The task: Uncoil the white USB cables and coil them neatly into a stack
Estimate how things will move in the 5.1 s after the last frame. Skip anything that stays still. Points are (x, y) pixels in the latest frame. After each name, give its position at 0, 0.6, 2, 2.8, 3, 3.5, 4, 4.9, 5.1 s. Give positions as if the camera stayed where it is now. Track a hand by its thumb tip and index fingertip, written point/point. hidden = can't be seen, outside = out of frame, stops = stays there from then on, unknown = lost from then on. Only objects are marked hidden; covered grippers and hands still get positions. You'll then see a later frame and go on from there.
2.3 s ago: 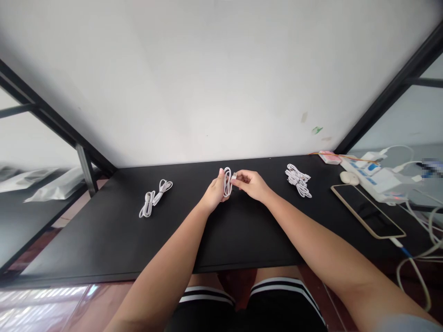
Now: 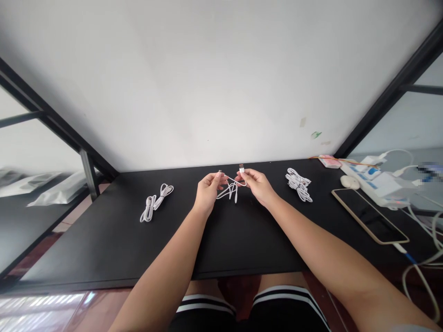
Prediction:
left hand: (221, 173)/(224, 176) (222, 174)/(224, 173) (224, 175)/(221, 174) (221, 195)/(214, 189) (215, 182)/(209, 188) (222, 188)/(208, 188) (218, 187)/(212, 192) (197, 168)/(211, 171) (202, 169)/(216, 170)
right hand: (241, 173)/(238, 175) (244, 170)/(238, 173) (244, 169)/(243, 168) (251, 184)/(246, 176) (250, 179)/(249, 179) (253, 183)/(252, 182) (255, 190)/(259, 189) (265, 161)/(257, 163) (259, 166)/(250, 167)

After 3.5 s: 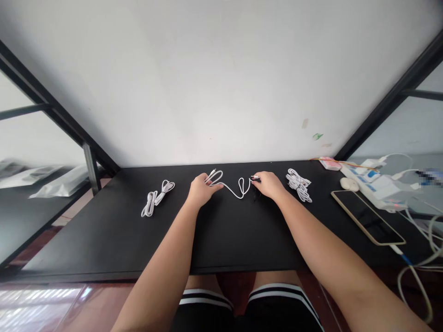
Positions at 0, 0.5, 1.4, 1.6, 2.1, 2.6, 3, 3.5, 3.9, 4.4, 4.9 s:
white USB cable: (233, 189) (235, 191) (233, 178) (233, 183) (229, 175) (234, 177) stops
left hand: (223, 185)/(209, 185) (219, 184)/(213, 189) (199, 165)/(213, 168) (204, 166)/(218, 167) (198, 162)/(214, 158) (216, 168)/(231, 173) (204, 167)/(225, 174) (205, 166)/(227, 174) (228, 173)/(224, 181) (245, 188)/(231, 176) (244, 186)/(232, 176)
right hand: (253, 181)/(253, 181) (255, 188)/(259, 188) (267, 160)/(259, 162) (261, 165)/(251, 166) (261, 167)/(251, 167) (254, 167)/(243, 167) (255, 168)/(243, 167) (255, 167)/(242, 167) (249, 169)/(238, 169) (238, 171)/(230, 173) (234, 175)/(227, 176)

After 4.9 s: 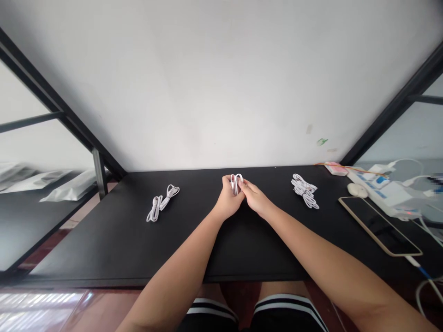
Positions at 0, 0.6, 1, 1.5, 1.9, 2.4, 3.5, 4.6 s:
white USB cable: (236, 184) (241, 182) (239, 182) (245, 186) (248, 190) (265, 173) (260, 178) (257, 180)
black twist tie: hidden hidden hidden hidden hidden hidden (260, 211) (244, 193)
left hand: (249, 191)/(237, 181) (246, 192)/(237, 180) (240, 187)/(237, 189) (242, 195)/(242, 201) (253, 197)/(243, 205) (261, 216)/(262, 204) (259, 213)/(261, 216) (247, 192)/(239, 202)
right hand: (238, 180)/(232, 181) (236, 184)/(234, 183) (239, 182)/(232, 181) (238, 190)/(242, 185) (245, 186)/(247, 188) (271, 165)/(270, 169) (265, 169)/(266, 173) (261, 171)/(262, 175)

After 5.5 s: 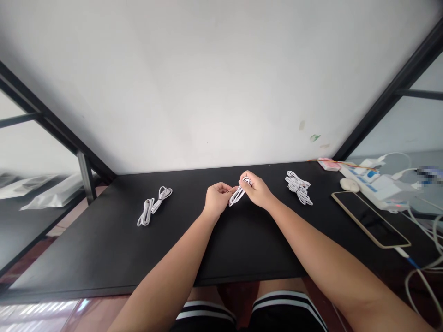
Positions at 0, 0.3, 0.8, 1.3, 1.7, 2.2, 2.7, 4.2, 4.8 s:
white USB cable: (239, 191) (241, 189) (243, 186) (242, 190) (241, 194) (236, 186) (233, 188) (228, 190) (231, 191)
black twist tie: (233, 188) (236, 188) (240, 191) (245, 193) (249, 195) (243, 190) (237, 186) stops
left hand: (241, 187)/(233, 193) (242, 186)/(241, 194) (247, 193)/(250, 189) (241, 188)/(247, 191) (244, 194)/(246, 197) (237, 184)/(240, 189) (238, 185)/(240, 187) (233, 187)/(235, 191) (237, 187)/(238, 188)
right hand: (240, 181)/(242, 184) (242, 180)/(244, 182) (245, 177)/(246, 179) (242, 178)/(244, 180) (238, 183)/(240, 184) (242, 174)/(239, 181) (236, 187)/(239, 181) (234, 189)/(238, 189) (237, 185)/(241, 185)

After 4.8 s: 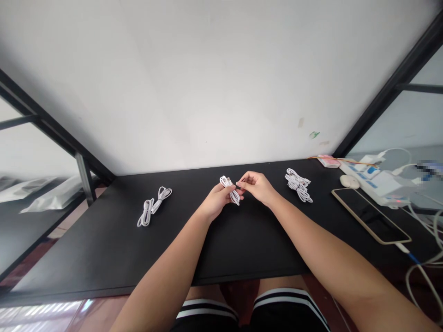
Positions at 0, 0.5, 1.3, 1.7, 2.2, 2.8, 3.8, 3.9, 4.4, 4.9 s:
right hand: (236, 184)/(241, 184) (236, 184)/(242, 183) (238, 190)/(232, 183) (238, 193)/(233, 192) (236, 193)/(240, 198) (238, 182)/(237, 190) (235, 188)/(238, 192) (235, 189)/(239, 193) (236, 188)/(236, 191) (237, 183)/(241, 184)

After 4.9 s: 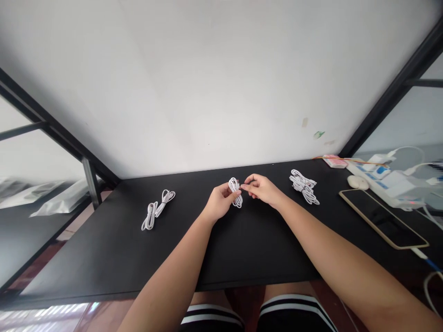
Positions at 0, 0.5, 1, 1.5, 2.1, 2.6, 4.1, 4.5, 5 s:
left hand: (242, 192)/(242, 186) (238, 188)/(237, 186) (238, 187)/(238, 186) (238, 188)/(238, 187) (238, 187)/(237, 186) (241, 190)/(240, 188) (241, 190)/(241, 193) stops
right hand: (241, 186)/(245, 186) (241, 190)/(240, 186) (242, 188)/(241, 181) (242, 189)/(240, 187) (243, 190)/(244, 194) (244, 186)/(254, 196) (240, 195)/(241, 196) (241, 196)/(244, 198) (242, 196)/(245, 199)

